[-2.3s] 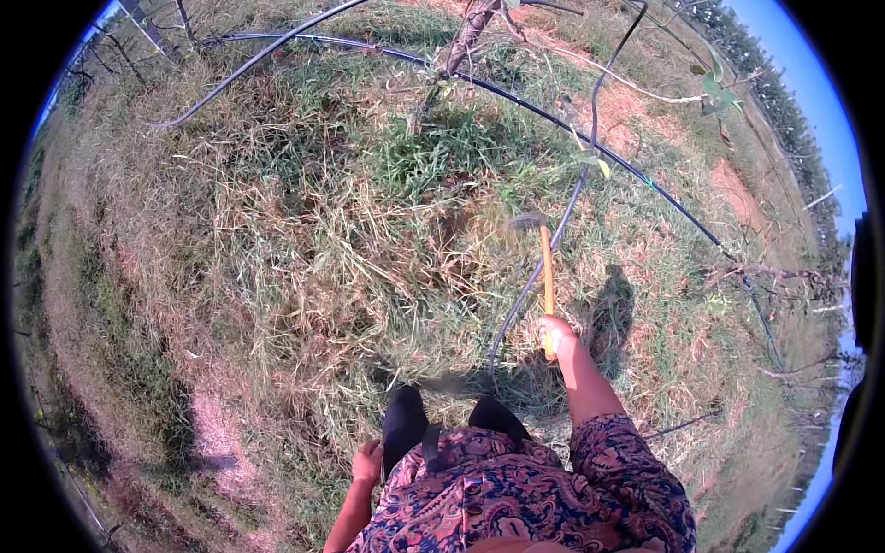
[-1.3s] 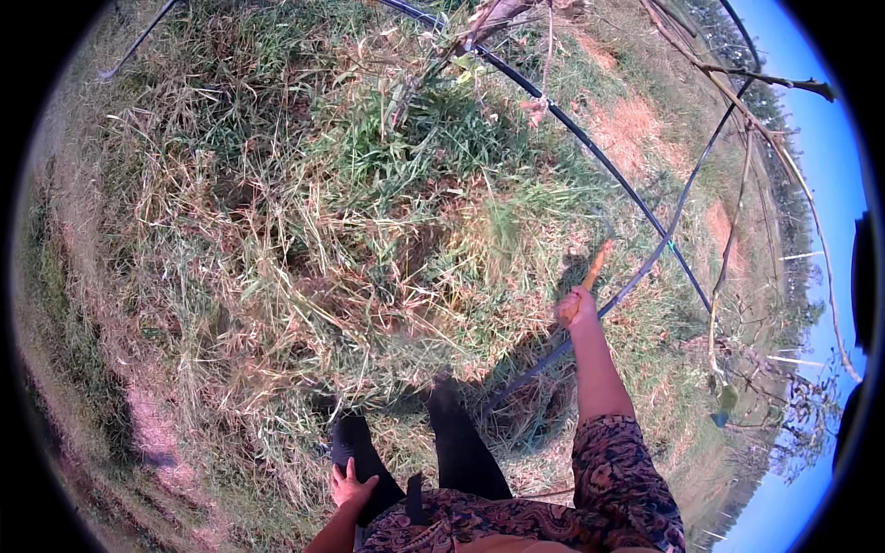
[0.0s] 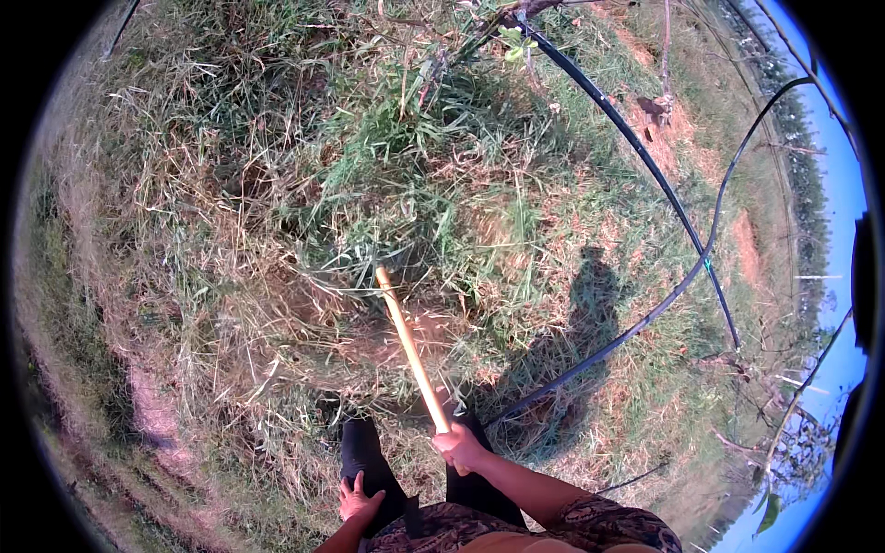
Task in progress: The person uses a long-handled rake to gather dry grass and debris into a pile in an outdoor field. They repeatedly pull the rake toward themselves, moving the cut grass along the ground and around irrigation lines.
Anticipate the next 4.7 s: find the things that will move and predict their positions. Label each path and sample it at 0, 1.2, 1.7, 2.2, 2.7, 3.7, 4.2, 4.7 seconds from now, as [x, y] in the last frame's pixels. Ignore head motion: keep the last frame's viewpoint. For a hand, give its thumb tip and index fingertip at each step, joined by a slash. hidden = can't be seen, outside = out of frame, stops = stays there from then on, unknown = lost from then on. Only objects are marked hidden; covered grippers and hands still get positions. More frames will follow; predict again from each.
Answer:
long yellow-handled sickle: [412, 354] [484, 116] [422, 352] [450, 99] [572, 295] [363, 145] [501, 324] [517, 205]
right hand: [434, 438]/[438, 437] [510, 252]/[526, 243] [429, 432]/[435, 429] [494, 175]/[500, 173] [551, 390]/[558, 387] [402, 252]/[413, 241] [518, 418]/[531, 407] [554, 307]/[564, 297]

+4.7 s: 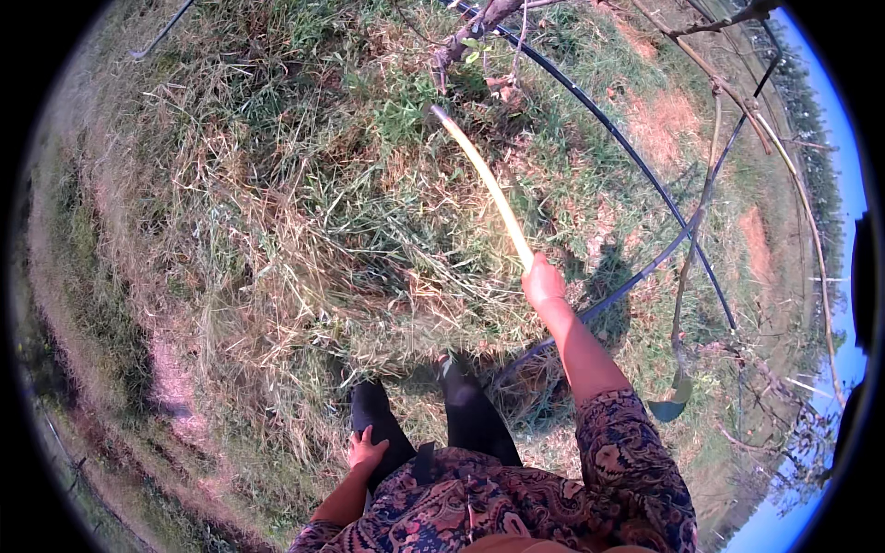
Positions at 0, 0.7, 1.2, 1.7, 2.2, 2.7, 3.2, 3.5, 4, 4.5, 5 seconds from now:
long yellow-handled sickle: [492, 185] [590, 301] [387, 331] [549, 278] [407, 313] [282, 271] [222, 203] [250, 77] [168, 201] [238, 62] [155, 202]
left hand: [388, 444]/[367, 425] [360, 453]/[348, 438] [367, 468]/[355, 454] [376, 458]/[364, 443] [323, 445]/[319, 432] [290, 475]/[291, 466] [260, 430]/[264, 424] [214, 390]/[221, 384] [151, 352]/[154, 349] [155, 309]/[156, 297] [149, 318]/[151, 304]
right hand: [529, 273]/[538, 264] [556, 359]/[559, 362] [388, 395]/[397, 401] [506, 297]/[510, 304] [408, 387]/[413, 387] [304, 348]/[311, 347] [230, 265]/[234, 268] [235, 120]/[238, 123] [162, 257]/[168, 254] [221, 108]/[224, 110] [138, 249]/[142, 252]

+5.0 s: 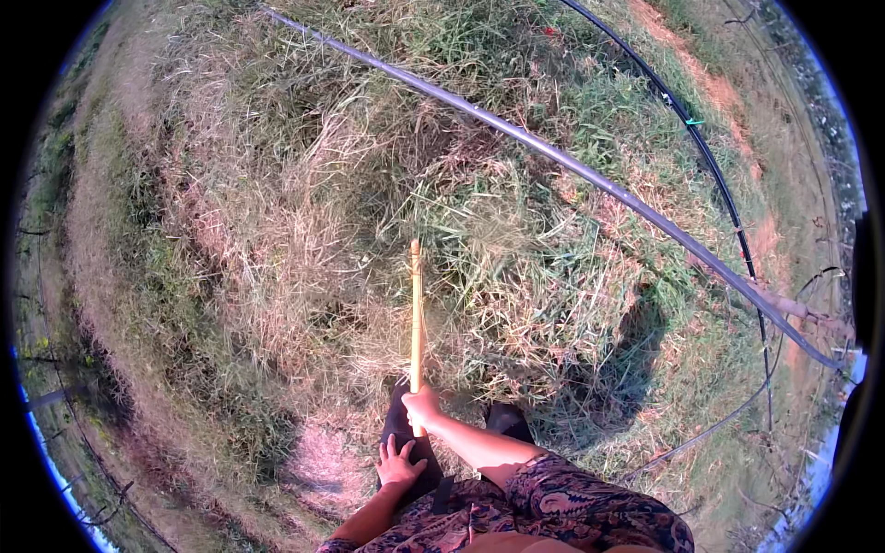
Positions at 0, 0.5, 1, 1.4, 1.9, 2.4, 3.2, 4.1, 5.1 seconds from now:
long yellow-handled sickle: [418, 325] [567, 178] [546, 319] [543, 220] [544, 393] [515, 155] [609, 229] [412, 247] [452, 241]
right hand: [402, 390]/[407, 392] [544, 233]/[550, 235] [557, 405]/[566, 396] [550, 311]/[558, 305] [559, 476]/[569, 468] [544, 227]/[552, 222] [574, 265]/[577, 272] [408, 297]/[414, 300] [447, 320]/[455, 316]

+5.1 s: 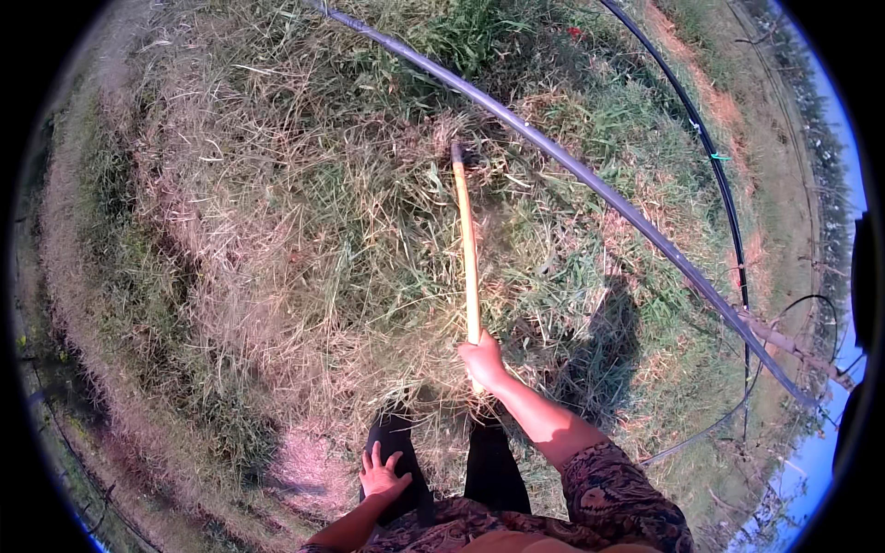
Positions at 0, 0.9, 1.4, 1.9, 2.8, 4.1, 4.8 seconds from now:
long yellow-handled sickle: [469, 256] [523, 348] [540, 286] [524, 221] [649, 277] [488, 280] [679, 243]
left hand: [412, 478]/[400, 453] [416, 475]/[405, 450] [420, 479]/[408, 455] [428, 480]/[415, 457] [439, 481]/[427, 462] [329, 450]/[329, 434] [298, 413]/[288, 385]
right hand: [459, 342]/[467, 338] [554, 442]/[563, 433] [553, 372]/[563, 363] [566, 318]/[575, 306] [612, 323]/[615, 327] [443, 357]/[451, 362] [640, 224]/[636, 234]

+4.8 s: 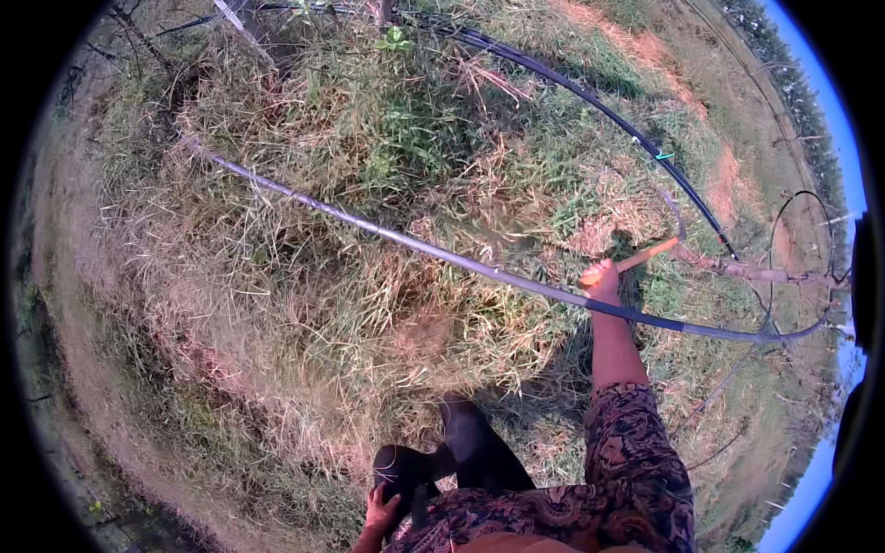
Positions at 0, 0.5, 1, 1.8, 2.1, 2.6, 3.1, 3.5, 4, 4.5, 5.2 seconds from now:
long yellow-handled sickle: [639, 257] [467, 321] [354, 304] [338, 354] [413, 281] [445, 287] [374, 207] [390, 243] [349, 186] [410, 279] [495, 333]
left hand: [402, 500]/[384, 483] [367, 483]/[337, 463] [367, 476]/[333, 455] [366, 476]/[335, 455] [364, 473]/[334, 453] [364, 476]/[335, 456] [371, 475]/[342, 453] [378, 480]/[349, 461] [369, 474]/[340, 456] [357, 460]/[332, 444] [370, 466]/[348, 452]
right hand: [601, 256]/[601, 266] [462, 399]/[467, 397] [342, 361]/[347, 360] [337, 426]/[342, 429] [429, 367]/[433, 362] [472, 371]/[480, 362] [412, 288]/[421, 276] [418, 318]/[431, 307] [390, 213]/[399, 211] [458, 356]/[471, 340] [552, 421]/[562, 406]

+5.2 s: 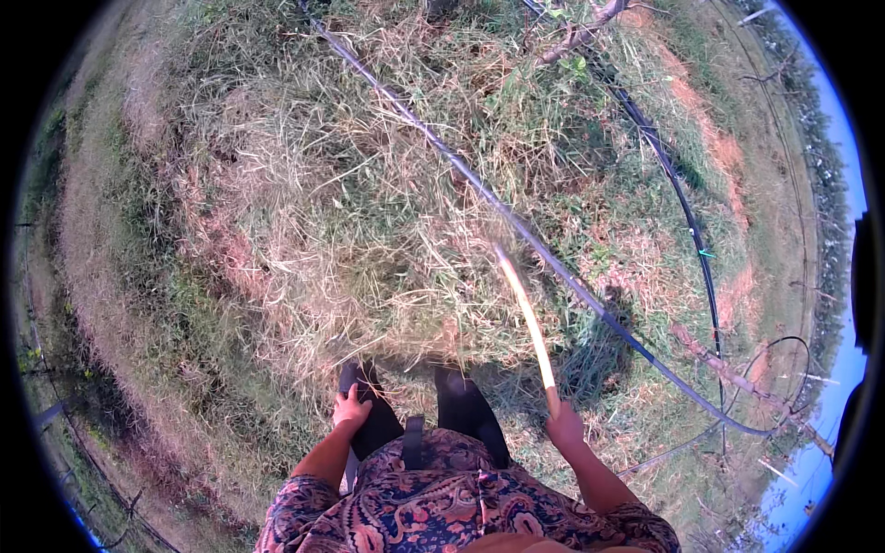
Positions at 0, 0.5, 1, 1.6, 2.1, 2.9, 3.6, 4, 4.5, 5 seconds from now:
long yellow-handled sickle: [534, 329] [545, 298] [583, 299] [330, 376] [419, 157] [470, 192] [469, 190] [493, 310] [517, 291] [511, 294]
left hand: [371, 404]/[353, 384] [373, 418]/[358, 401] [371, 409]/[357, 390] [367, 435]/[353, 419] [367, 443]/[354, 425] [373, 434]/[359, 416] [369, 432]/[357, 413] [373, 432]/[359, 413] [365, 430]/[351, 409] [318, 424]/[313, 404]
right hand: [551, 417]/[562, 408] [573, 373]/[578, 367] [557, 367]/[563, 367] [401, 417]/[400, 404] [450, 210]/[459, 202] [502, 249]/[510, 242] [508, 250]/[514, 244] [525, 396]/[536, 385] [546, 359]/[554, 353] [486, 335]/[490, 340]

